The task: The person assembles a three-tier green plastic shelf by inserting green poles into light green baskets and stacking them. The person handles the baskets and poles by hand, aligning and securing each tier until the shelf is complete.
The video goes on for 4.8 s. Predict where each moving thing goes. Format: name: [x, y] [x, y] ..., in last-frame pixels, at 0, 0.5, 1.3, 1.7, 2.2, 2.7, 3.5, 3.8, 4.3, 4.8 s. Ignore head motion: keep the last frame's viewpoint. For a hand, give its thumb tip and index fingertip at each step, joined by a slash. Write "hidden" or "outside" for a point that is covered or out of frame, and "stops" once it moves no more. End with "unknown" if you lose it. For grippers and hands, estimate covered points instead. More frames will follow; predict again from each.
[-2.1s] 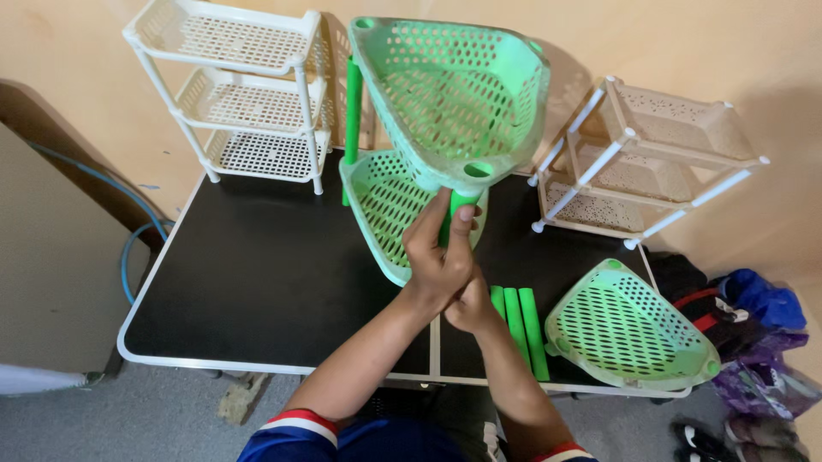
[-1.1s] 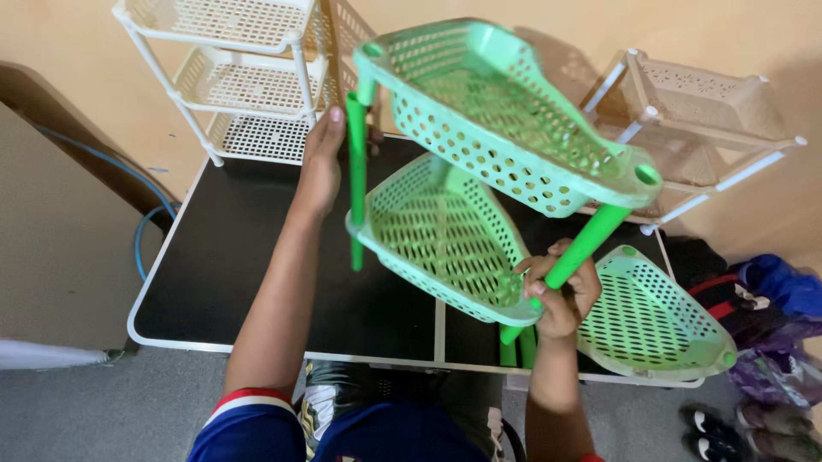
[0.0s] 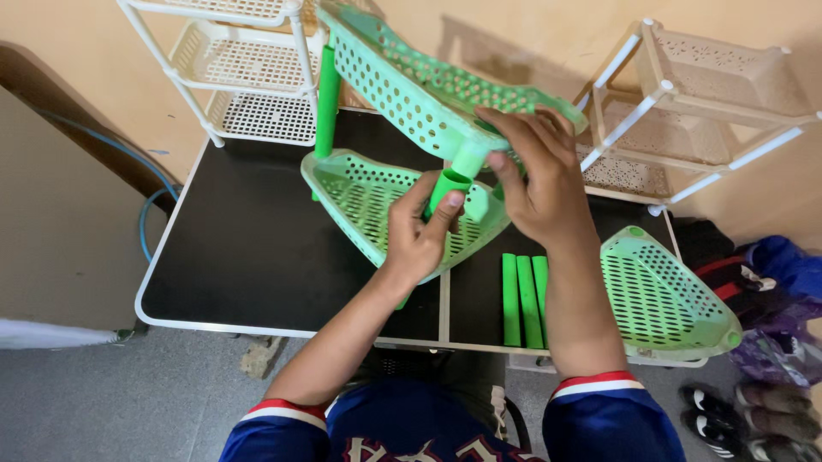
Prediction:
green tiered basket shelf: [417, 135] [423, 141] [419, 143] [413, 146] [415, 148] [422, 131] [449, 117] [446, 135] [454, 139] [425, 135]
left hand: [461, 192]/[463, 178] [461, 191]/[469, 191] [469, 185]/[472, 181] [469, 187]/[471, 181] [474, 189]/[475, 186] [477, 175]/[473, 163] [384, 140]/[397, 148] [284, 87]/[324, 98] [368, 136]/[398, 159] [450, 183]/[459, 167]
right hand: [484, 150]/[484, 110] [489, 143]/[479, 114] [488, 156]/[475, 127] [479, 163]/[473, 135] [485, 169]/[483, 141] [499, 165]/[515, 119] [501, 212]/[514, 201] [520, 224]/[532, 211] [530, 195]/[563, 161] [513, 148]/[521, 100]

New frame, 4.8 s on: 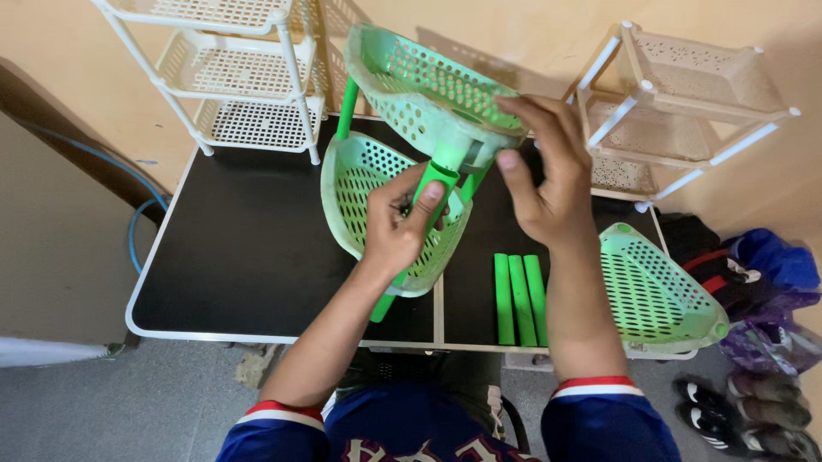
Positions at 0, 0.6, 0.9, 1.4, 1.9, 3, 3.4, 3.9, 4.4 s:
green tiered basket shelf: [417, 139] [424, 140] [427, 145] [427, 150] [430, 152] [446, 137] [441, 128] [425, 130] [430, 130]
left hand: [442, 185]/[451, 170] [465, 200]/[466, 184] [464, 198]/[463, 185] [466, 205]/[464, 188] [472, 216]/[471, 200] [452, 228]/[445, 207] [431, 211]/[436, 195] [430, 206]/[433, 198] [451, 204]/[448, 190]
right hand: [502, 150]/[508, 104] [480, 158]/[477, 121] [480, 167]/[470, 130] [489, 168]/[476, 140] [489, 193]/[480, 158] [467, 224]/[469, 176] [455, 205]/[438, 170] [448, 199]/[428, 169] [472, 198]/[449, 167]

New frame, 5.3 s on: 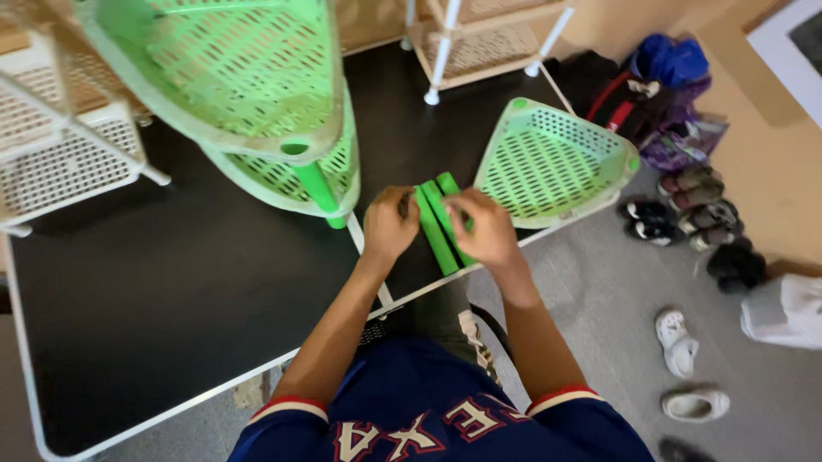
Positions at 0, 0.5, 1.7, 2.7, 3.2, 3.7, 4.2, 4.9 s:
green tiered basket shelf: [250, 96] [250, 96] [250, 96] [246, 104] [230, 137] [214, 147] [221, 154] [163, 181]
green plastic pole: [434, 234] [436, 230] [531, 152] [409, 135] [432, 136] [427, 169] [428, 182] [389, 238]
left hand: [411, 197]/[411, 189] [417, 209]/[418, 185] [475, 201]/[474, 180] [312, 179]/[311, 168] [304, 243]/[277, 222] [310, 264]/[277, 236] [322, 272]/[275, 265] [329, 263]/[281, 249]
right hand: [449, 211]/[446, 200] [440, 273]/[452, 256] [490, 173]/[493, 151] [384, 141]/[396, 113] [427, 117]/[425, 97] [427, 148]/[424, 131] [418, 169]/[419, 151] [425, 213]/[481, 150]

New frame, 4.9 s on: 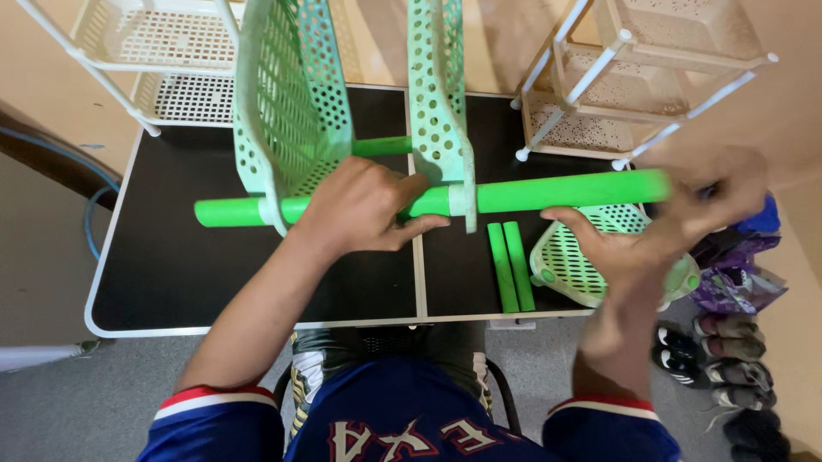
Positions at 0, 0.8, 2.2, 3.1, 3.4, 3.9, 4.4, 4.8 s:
green tiered basket shelf: [340, 115] [353, 113] [431, 134] [401, 103] [400, 102] stops
green plastic pole: [572, 191] [581, 209] [340, 3] outside outside stops
green plastic pole: [502, 267] [502, 267] [502, 267] [502, 267] hidden hidden hidden [523, 252]
left hand: [443, 226]/[404, 202] [459, 229]/[419, 198] [313, 99]/[329, 113] [370, 110]/[315, 69] [358, 111]/[312, 76] [358, 132]/[339, 121] [444, 223]/[440, 218] [500, 236]/[505, 216]
right hand: [547, 209]/[643, 160] [558, 222]/[564, 190] [550, 149]/[552, 115] [453, 122]/[482, 113] [443, 118]/[474, 109] [466, 136]/[465, 130] [473, 198]/[474, 196] [513, 280]/[524, 277]

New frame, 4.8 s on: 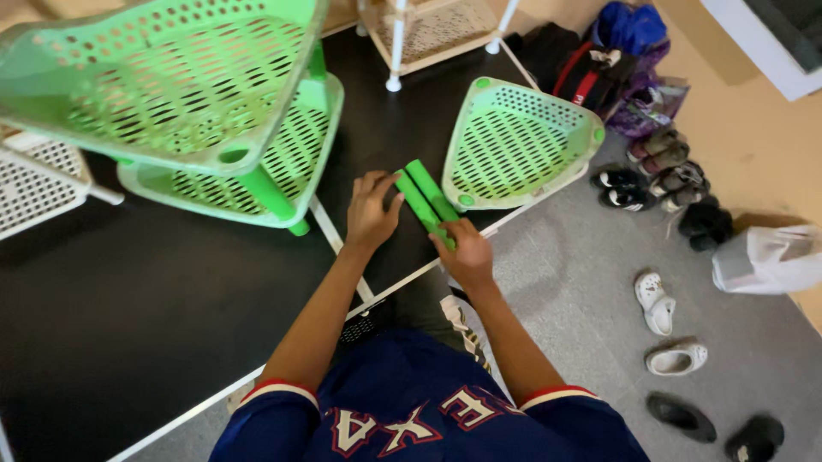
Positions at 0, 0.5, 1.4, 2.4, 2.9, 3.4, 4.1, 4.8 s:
green tiered basket shelf: [205, 109] [205, 109] [205, 109] [207, 109] [218, 125] [179, 176] [161, 204] [156, 200]
green plastic pole: outside outside outside outside outside outside [150, 27] [141, 57]
green plastic pole: [423, 209] [436, 210] [429, 169] [320, 236] [323, 215] [275, 273] [236, 319] [244, 302]
left hand: [401, 197]/[396, 175] [402, 210]/[408, 171] [421, 214]/[413, 192] [258, 181]/[204, 177] [247, 199]/[147, 200] [194, 256]/[124, 243] [225, 290]/[181, 249] [225, 290]/[189, 247]
right hand: [432, 237]/[441, 228] [446, 245]/[454, 230] [412, 194]/[415, 175] [371, 206]/[359, 176] [374, 204]/[379, 174] [371, 233]/[350, 178] [358, 234]/[304, 209] [356, 234]/[297, 208]

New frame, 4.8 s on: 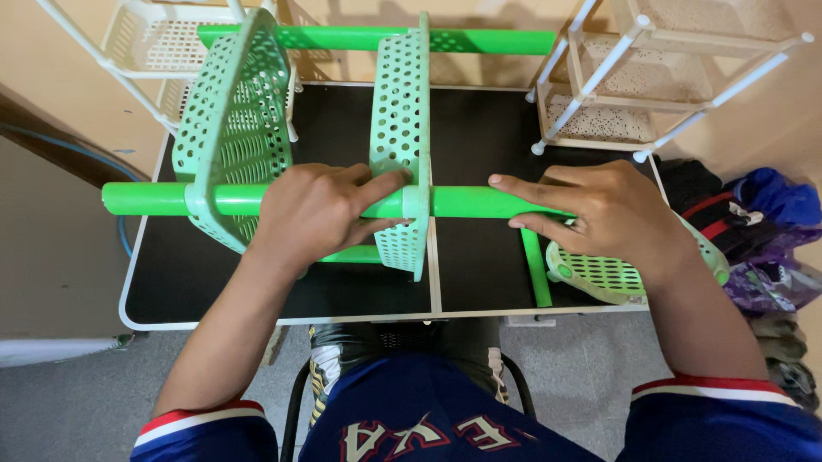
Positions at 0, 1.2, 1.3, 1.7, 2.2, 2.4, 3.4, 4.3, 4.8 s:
green tiered basket shelf: [372, 141] [382, 141] [386, 139] [386, 166] [416, 153] [418, 149] [414, 108] [398, 106] [398, 106]
green plastic pole: [492, 41] [503, 26] [495, 19] outside outside outside hidden hidden hidden
green plastic pole: [507, 201] [514, 215] [520, 208] [506, 85] [330, 34] [325, 25] [334, 14] [323, 8] [323, 8]
green plastic pole: [536, 267] [536, 267] [536, 267] [536, 267] [536, 267] [536, 267] [536, 267] [536, 267] [565, 261]
left hand: [401, 220]/[397, 178] [402, 231]/[410, 185] [413, 225]/[413, 178] [365, 171]/[340, 133] [342, 137]/[321, 122] [340, 116]/[314, 91] [396, 139]/[357, 99] [492, 230]/[496, 230] [526, 246]/[558, 223]
right hand: [515, 224]/[490, 182] [495, 236]/[476, 182] [505, 219]/[514, 151] [658, 97]/[644, 103] [534, 165]/[514, 160] [537, 165]/[515, 155] [465, 131]/[469, 129] [557, 232]/[560, 220] [549, 310]/[566, 305]

